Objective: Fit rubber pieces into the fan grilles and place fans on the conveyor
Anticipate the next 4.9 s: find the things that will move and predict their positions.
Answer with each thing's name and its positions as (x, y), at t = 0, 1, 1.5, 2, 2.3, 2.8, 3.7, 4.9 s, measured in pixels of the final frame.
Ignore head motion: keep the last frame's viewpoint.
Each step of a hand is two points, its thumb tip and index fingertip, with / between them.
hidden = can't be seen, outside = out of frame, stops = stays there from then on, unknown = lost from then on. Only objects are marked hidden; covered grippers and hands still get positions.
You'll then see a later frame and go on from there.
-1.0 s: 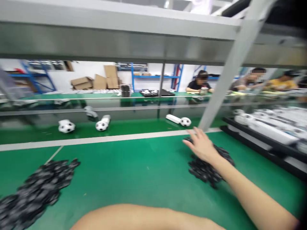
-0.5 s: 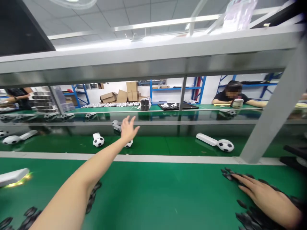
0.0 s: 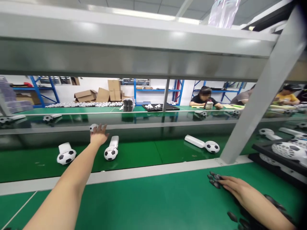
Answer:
white soccer-ball handheld fan: (95, 130) (106, 132) (113, 133) outside outside outside outside outside
right hand: (224, 184)/(218, 182) (224, 190)/(213, 183) (215, 190)/(206, 184) (223, 202)/(218, 205) (231, 223)/(230, 227) outside (214, 226)/(211, 216) outside

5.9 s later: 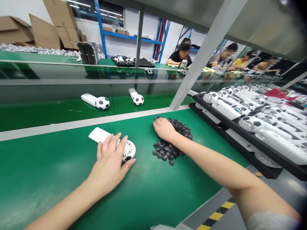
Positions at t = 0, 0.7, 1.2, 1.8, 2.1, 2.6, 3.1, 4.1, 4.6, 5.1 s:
white soccer-ball handheld fan: (117, 144) (123, 142) (123, 142) (124, 142) (124, 142) (128, 146) (118, 135) (116, 114) (99, 106) (99, 106)
white soccer-ball handheld fan: hidden hidden hidden hidden hidden hidden outside outside outside (33, 124)
small black rubber piece: hidden (146, 135) (142, 146) (137, 153) (131, 158) hidden hidden hidden hidden hidden
left hand: (130, 157)/(128, 138) (125, 163)/(133, 142) (131, 162)/(133, 141) (126, 162)/(134, 144) (131, 161)/(134, 145) (129, 164)/(136, 151) (119, 154)/(116, 137) (108, 128)/(103, 115) (51, 101)/(47, 100) (51, 129)/(52, 124)
right hand: (156, 126)/(155, 127) (147, 135)/(146, 137) (144, 146)/(141, 146) (138, 154)/(138, 155) (133, 157)/(134, 157) (151, 125)/(152, 125) (146, 133)/(145, 133) unknown

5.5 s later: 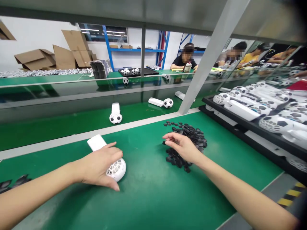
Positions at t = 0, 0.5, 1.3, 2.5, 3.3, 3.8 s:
white soccer-ball handheld fan: (108, 158) (130, 158) (135, 157) (132, 156) (131, 154) (137, 151)
small black rubber piece: (164, 142) (157, 152) hidden hidden hidden hidden
small black rubber piece: hidden hidden hidden (162, 150) (150, 161) (147, 166)
left hand: (115, 193)/(123, 163) (148, 163)/(137, 146) (148, 160)/(144, 144) (132, 159)/(149, 145) (152, 164)/(148, 147) (151, 169)/(150, 149)
right hand: (166, 142)/(163, 139) (160, 152)/(159, 152) (144, 161)/(140, 145) (165, 149)/(162, 151) (149, 162)/(154, 160) (171, 143)/(170, 144)

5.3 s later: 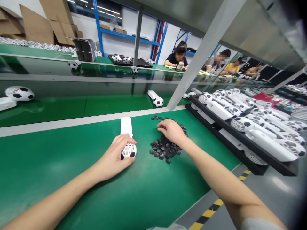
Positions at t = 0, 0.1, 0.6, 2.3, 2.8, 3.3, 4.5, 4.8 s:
white soccer-ball handheld fan: (128, 139) (127, 139) (117, 141) (99, 100) stops
white soccer-ball handheld fan: hidden hidden outside hidden (60, 134) (102, 145) (107, 146) (104, 139)
left hand: (131, 157)/(136, 146) (131, 157)/(137, 147) (114, 157)/(126, 135) unknown
right hand: (157, 129)/(156, 130) (160, 129)/(159, 129) (143, 139)/(142, 141) (161, 130)/(160, 131) (152, 132)/(149, 132) (138, 136)/(133, 138) (148, 118)/(148, 117) (154, 119)/(152, 121)

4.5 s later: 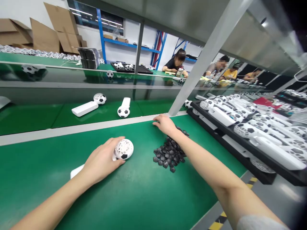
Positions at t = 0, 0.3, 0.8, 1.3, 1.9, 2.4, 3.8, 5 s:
white soccer-ball handheld fan: (113, 155) (110, 148) (107, 148) (107, 145) (116, 143) (115, 147) (111, 147) (110, 143)
small black rubber piece: hidden hidden hidden hidden hidden (138, 153) (130, 157) hidden
left hand: (122, 157)/(124, 139) (112, 153)/(127, 138) (130, 159)/(125, 140) (128, 157)/(126, 141) (129, 163)/(127, 141) (128, 167)/(132, 147) (131, 160)/(133, 149) (120, 165)/(125, 144)
right hand: (151, 125)/(151, 123) (156, 125)/(155, 127) (127, 154)/(128, 154) (125, 156)/(130, 154) (158, 122)/(156, 123) (141, 153)/(135, 153) (128, 157)/(133, 155) (162, 125)/(158, 126)

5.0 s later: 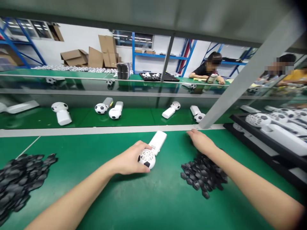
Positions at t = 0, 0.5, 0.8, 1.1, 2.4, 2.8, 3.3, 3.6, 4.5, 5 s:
white soccer-ball handheld fan: (152, 151) (157, 159) (157, 158) (156, 157) (163, 111) stops
white soccer-ball handheld fan: (116, 111) (116, 111) (116, 111) (116, 111) (140, 113) (155, 162) (152, 162) (150, 163) (153, 166) (145, 158)
small black rubber piece: hidden (169, 157) (155, 162) (150, 164) hidden hidden hidden hidden hidden hidden
left hand: (149, 172)/(154, 151) (144, 167)/(155, 153) (151, 168)/(154, 154) (153, 167)/(155, 154) (142, 123)/(140, 116) (159, 180)/(157, 162) (162, 166)/(156, 144) (160, 167)/(157, 144) (160, 167)/(160, 148) (145, 159)/(159, 147)
right hand: (192, 138)/(187, 138) (171, 157)/(167, 159) (159, 162)/(158, 164) (153, 162)/(154, 165) (202, 145)/(199, 146) (200, 144)/(199, 147) (192, 143)/(188, 141) (175, 163)/(174, 164) (168, 151)/(170, 149) (187, 137)/(188, 135)

